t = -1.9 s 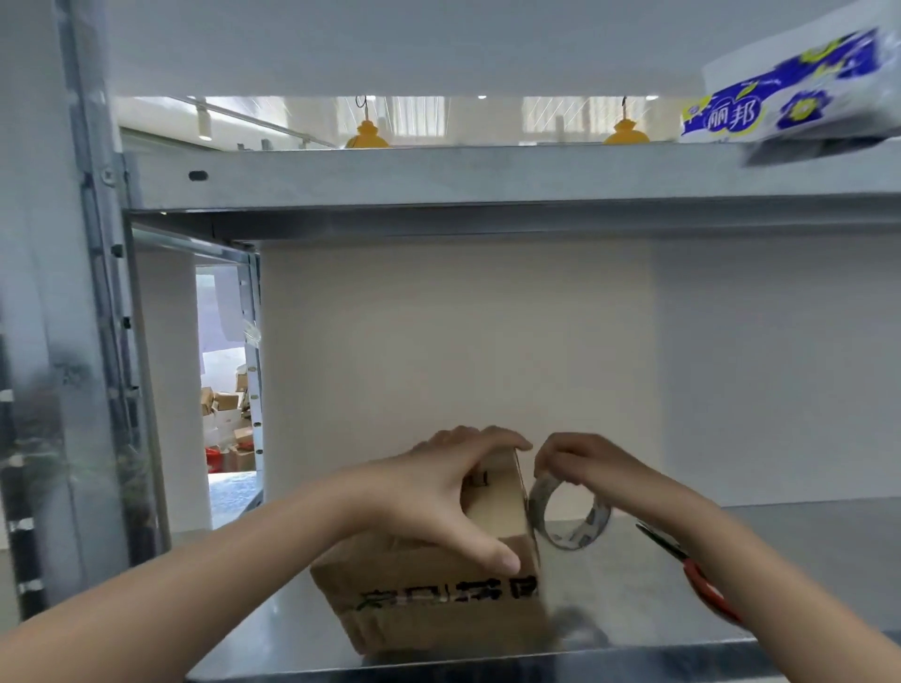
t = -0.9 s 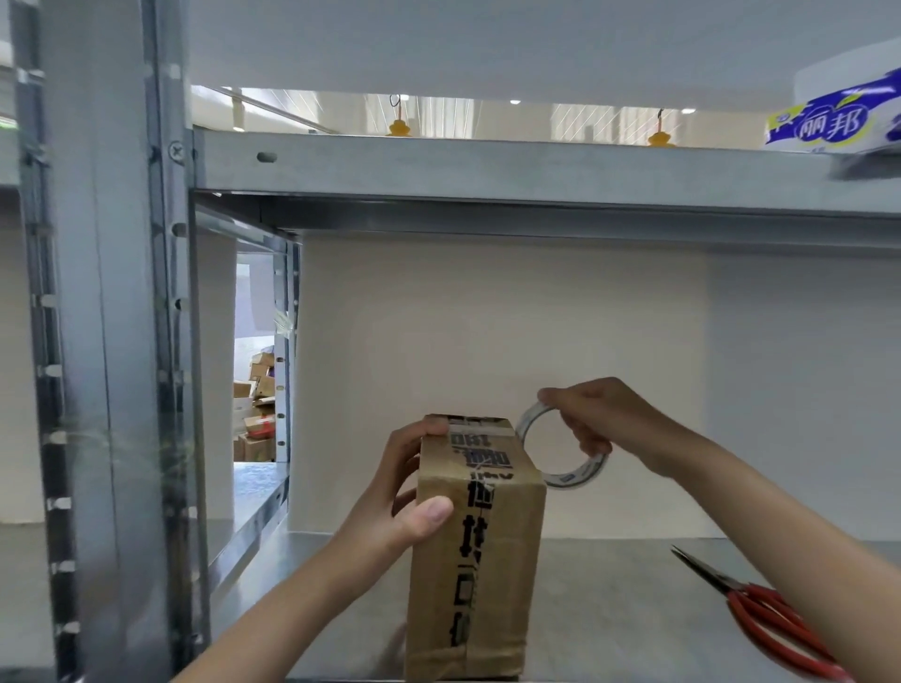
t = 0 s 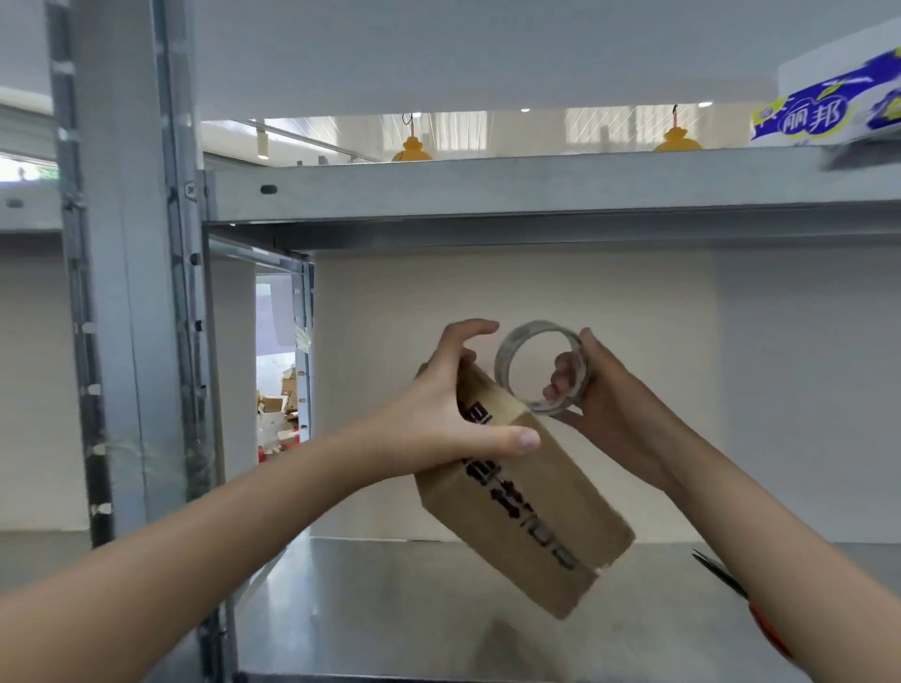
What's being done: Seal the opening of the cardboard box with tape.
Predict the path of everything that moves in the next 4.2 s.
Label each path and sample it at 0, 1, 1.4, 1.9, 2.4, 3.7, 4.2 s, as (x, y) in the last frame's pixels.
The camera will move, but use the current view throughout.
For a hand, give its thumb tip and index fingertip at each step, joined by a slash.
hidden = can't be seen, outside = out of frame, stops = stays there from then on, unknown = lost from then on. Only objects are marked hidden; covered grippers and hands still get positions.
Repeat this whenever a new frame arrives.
cardboard box with black printed characters: (521, 496) (533, 589) (527, 598) (559, 560) (494, 547) (521, 569) (525, 571)
roll of clear tape: (542, 368) (634, 500) (638, 533) (621, 400) (568, 417) (443, 461) (579, 456)
left hand: (539, 448)/(507, 328) (470, 615)/(454, 485) (545, 595)/(535, 492) (614, 491)/(579, 409) (465, 504)/(456, 429) (492, 528)/(441, 458) (482, 525)/(458, 469)
right hand: (572, 332)/(562, 378) (590, 483)/(638, 477) (584, 502)/(631, 507) (652, 363)/(621, 416) (561, 369)/(585, 396) (451, 429)/(442, 437) (554, 408)/(595, 437)

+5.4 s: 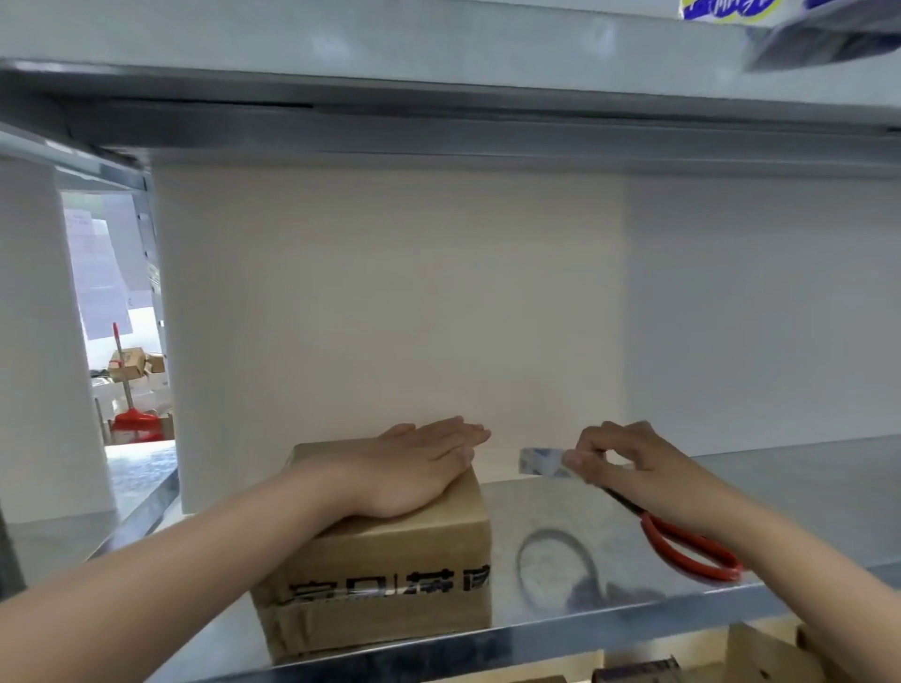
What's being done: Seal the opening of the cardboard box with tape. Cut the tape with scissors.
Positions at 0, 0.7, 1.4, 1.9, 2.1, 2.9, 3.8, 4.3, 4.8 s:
cardboard box with black printed characters: (377, 556) (382, 564) (375, 560) (372, 564) (371, 565) (371, 568) (344, 538) outside outside
roll of clear tape: (556, 462) (509, 510) stops
red-handled scissors: (673, 535) (673, 535) (599, 567) (529, 554) (529, 559) (659, 550) stops
left hand: (471, 447)/(492, 428) (473, 451)/(482, 482) (475, 446)/(488, 473) (475, 447)/(487, 465) (477, 445)/(491, 456) (476, 451)/(486, 485) (278, 477)/(289, 441) unknown
right hand: (568, 454)/(589, 486) (600, 499)/(594, 482) (567, 490)/(597, 598) (511, 458)/(515, 577) (501, 472)/(515, 574) (544, 468)/(571, 467) (428, 465)/(440, 425) unknown

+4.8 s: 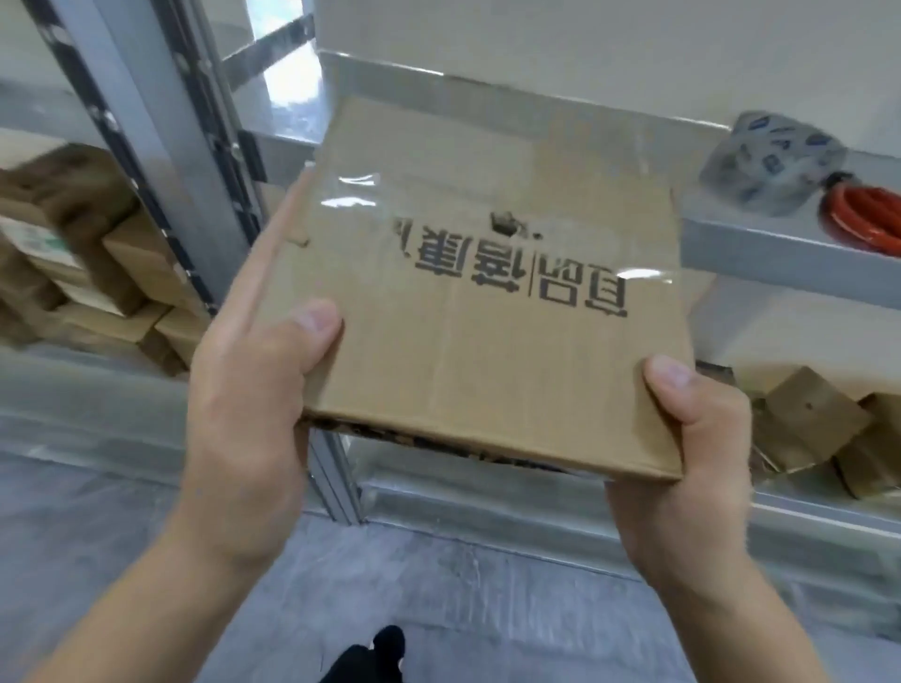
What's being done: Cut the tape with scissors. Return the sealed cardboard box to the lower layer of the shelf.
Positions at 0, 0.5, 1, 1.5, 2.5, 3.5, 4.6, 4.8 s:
cardboard box with black printed characters: (493, 289) (497, 379) (487, 325) (483, 309) stops
left hand: (308, 318)/(318, 211) (419, 378)/(411, 327) (419, 300)/(423, 276) (421, 269)/(412, 249) unknown
right hand: (660, 391)/(607, 293) (559, 398)/(549, 354) (551, 315)/(544, 304) (561, 298)/(551, 285) unknown

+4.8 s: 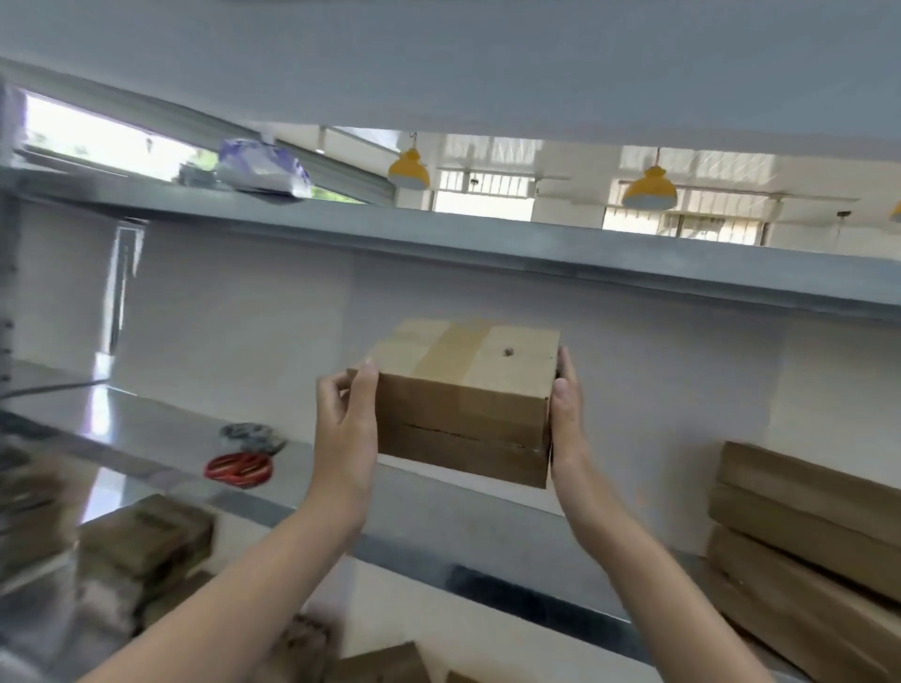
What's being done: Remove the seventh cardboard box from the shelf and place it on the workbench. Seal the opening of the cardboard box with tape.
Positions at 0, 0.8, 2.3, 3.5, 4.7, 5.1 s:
roll of clear tape: (251, 437) hidden (237, 425) (164, 367) (177, 377) (172, 362)
plain brown cardboard box: (465, 399) (91, 394) (91, 377) stops
left hand: (365, 359)/(370, 380) (11, 358)/(23, 352) (112, 377)/(136, 375) (123, 336)/(136, 345) (149, 353)/(159, 349) (123, 335)/(156, 337)
right hand: (553, 370)/(555, 341) (161, 374)/(196, 363) (187, 413)/(206, 407) (88, 374)/(132, 353) (105, 377)/(147, 360) (122, 350)/(150, 341)

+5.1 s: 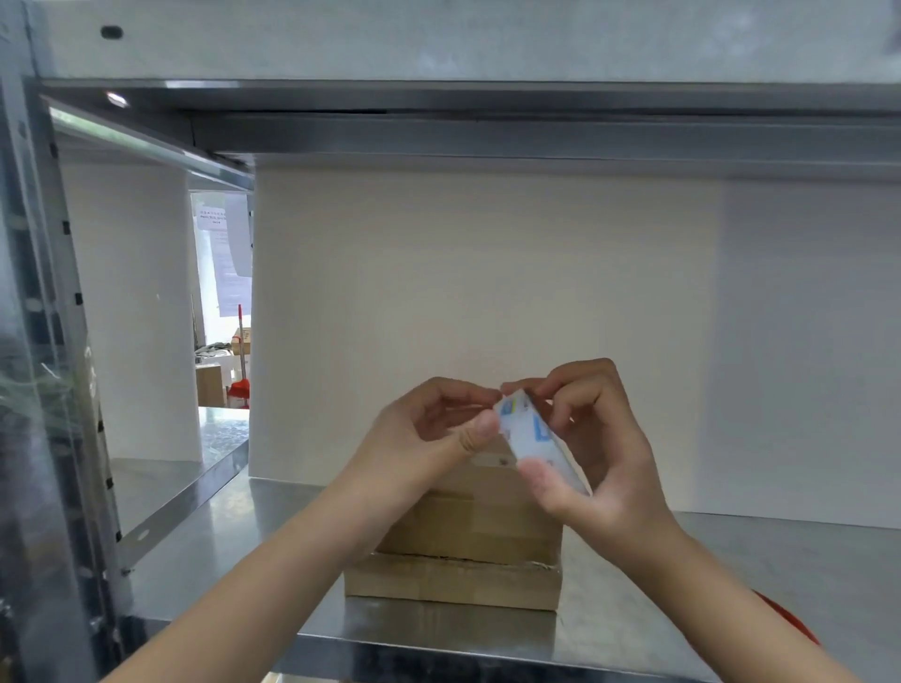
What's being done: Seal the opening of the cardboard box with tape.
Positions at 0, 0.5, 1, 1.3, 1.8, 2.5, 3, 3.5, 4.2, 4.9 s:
roll of clear tape: (538, 444) (491, 448) (487, 458) (482, 460) (452, 404) (483, 393) (488, 413) (475, 410) (478, 396) (483, 398)
left hand: (504, 420)/(496, 399) (470, 379)/(472, 423) (471, 380)/(468, 441) (463, 382)/(461, 444) (419, 339)/(437, 383) (453, 379)/(458, 363) (456, 396)/(456, 405) (444, 391)/(433, 385) (455, 381)/(455, 379) (462, 384)/(456, 344)
right hand: (519, 457)/(550, 421) (526, 351)/(476, 379) (505, 338)/(511, 389) (515, 338)/(515, 396) (523, 334)/(505, 393) (478, 408)/(491, 443) (463, 440)/(497, 470) (455, 438)/(482, 468) (459, 405)/(469, 438) (484, 417)/(486, 442)

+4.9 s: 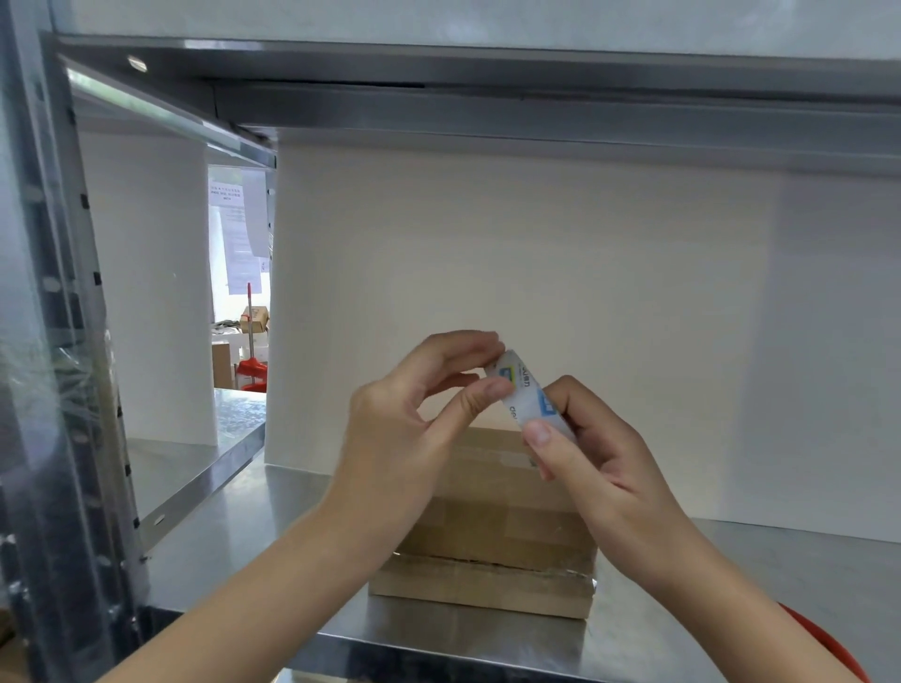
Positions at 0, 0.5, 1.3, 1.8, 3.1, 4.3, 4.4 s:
roll of clear tape: (529, 401) (520, 408) (518, 408) (513, 429) (508, 437) (526, 418) (523, 424)
left hand: (505, 385)/(497, 341) (495, 393)/(466, 341) (482, 408)/(464, 350) (468, 436)/(454, 384) (462, 456)/(450, 410) (491, 432)/(443, 407) (492, 431)/(442, 393)
right hand: (532, 423)/(534, 451) (522, 422)/(529, 453) (497, 435)/(522, 456) (487, 459)/(524, 480) (476, 464)/(508, 484) (483, 436)/(519, 456) (489, 439)/(510, 464)

